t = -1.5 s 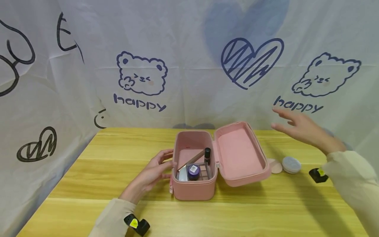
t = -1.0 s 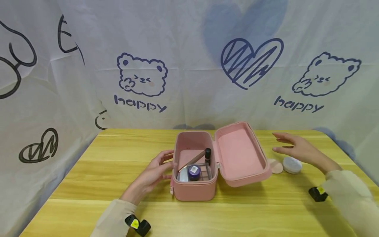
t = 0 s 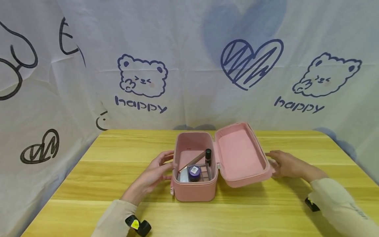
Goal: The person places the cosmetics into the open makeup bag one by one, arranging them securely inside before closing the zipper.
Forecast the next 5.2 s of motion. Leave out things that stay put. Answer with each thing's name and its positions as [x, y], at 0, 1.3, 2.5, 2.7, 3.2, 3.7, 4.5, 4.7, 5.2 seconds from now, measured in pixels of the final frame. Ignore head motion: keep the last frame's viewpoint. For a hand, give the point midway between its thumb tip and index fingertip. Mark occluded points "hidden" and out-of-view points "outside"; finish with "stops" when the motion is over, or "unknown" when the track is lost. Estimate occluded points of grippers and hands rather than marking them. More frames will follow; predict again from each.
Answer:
beige powder puff: [275, 168] [274, 147] [255, 122] [250, 121] [232, 115] [218, 116] [192, 118] [190, 121] [185, 133]
right hand: [262, 163] [264, 145] [247, 122] [242, 121] [226, 116] [212, 117] [189, 118] [187, 121] [182, 132]

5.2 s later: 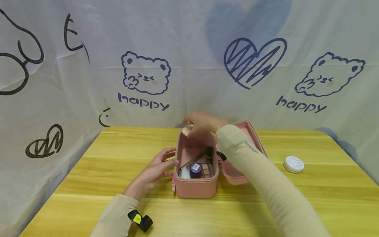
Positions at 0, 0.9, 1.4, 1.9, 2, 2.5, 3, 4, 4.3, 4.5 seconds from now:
beige powder puff: [188, 130] [187, 150] stops
right hand: [184, 130] [183, 133] [187, 128] [186, 123] [186, 121] [200, 114] [229, 112] [284, 130] [291, 136] [293, 142]

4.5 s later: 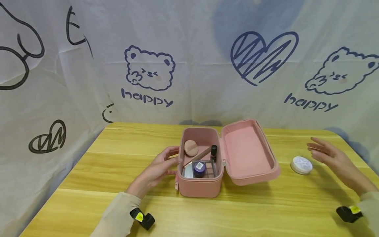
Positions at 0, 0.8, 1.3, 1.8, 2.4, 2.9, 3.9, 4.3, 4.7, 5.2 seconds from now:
round white powder jar: [301, 165] [302, 164] [301, 164] [300, 164] [298, 153] [291, 141] [270, 123] [263, 111] [249, 108] [232, 111]
right hand: [302, 141] [294, 156] [292, 157] [292, 156] [291, 146] [285, 136] [263, 119] [256, 109] [243, 105] [227, 110]

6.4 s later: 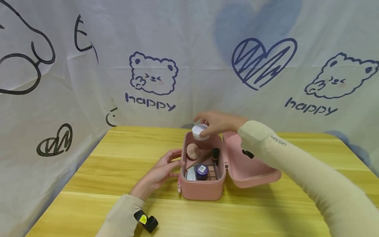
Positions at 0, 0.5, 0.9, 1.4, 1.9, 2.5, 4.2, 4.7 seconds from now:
round white powder jar: [201, 132] [195, 135] [201, 151] stops
right hand: [195, 128] [190, 132] [192, 129] [194, 129] [197, 122] [230, 107] unknown

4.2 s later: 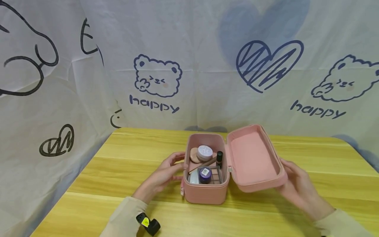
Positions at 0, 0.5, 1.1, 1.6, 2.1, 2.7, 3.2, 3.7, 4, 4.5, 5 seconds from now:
pink makeup case: [205, 172] [205, 173] [205, 172] [205, 173] [206, 171] [206, 165] [206, 165] [206, 165] [207, 165] [208, 164] [217, 161]
left hand: [186, 157] [186, 157] [186, 157] [186, 157] [186, 157] [186, 156] [185, 155] [185, 152] [187, 153] [190, 148] [196, 139]

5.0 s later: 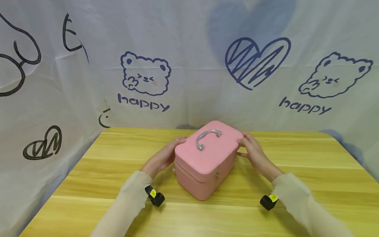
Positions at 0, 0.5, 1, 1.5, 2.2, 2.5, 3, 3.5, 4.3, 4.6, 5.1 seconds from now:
pink makeup case: [207, 159] [207, 159] [207, 158] [207, 158] [207, 158] [207, 158] [208, 158] [209, 159] [217, 160] stops
left hand: [187, 138] [180, 152] [185, 154] [187, 153] [189, 154] [188, 154] [188, 154] [180, 150] [189, 145] [199, 157] [200, 172]
right hand: [233, 136] [236, 137] [213, 174] [216, 178] [193, 187] [187, 184] [222, 151] [232, 136] [225, 129] [237, 130] [232, 177]

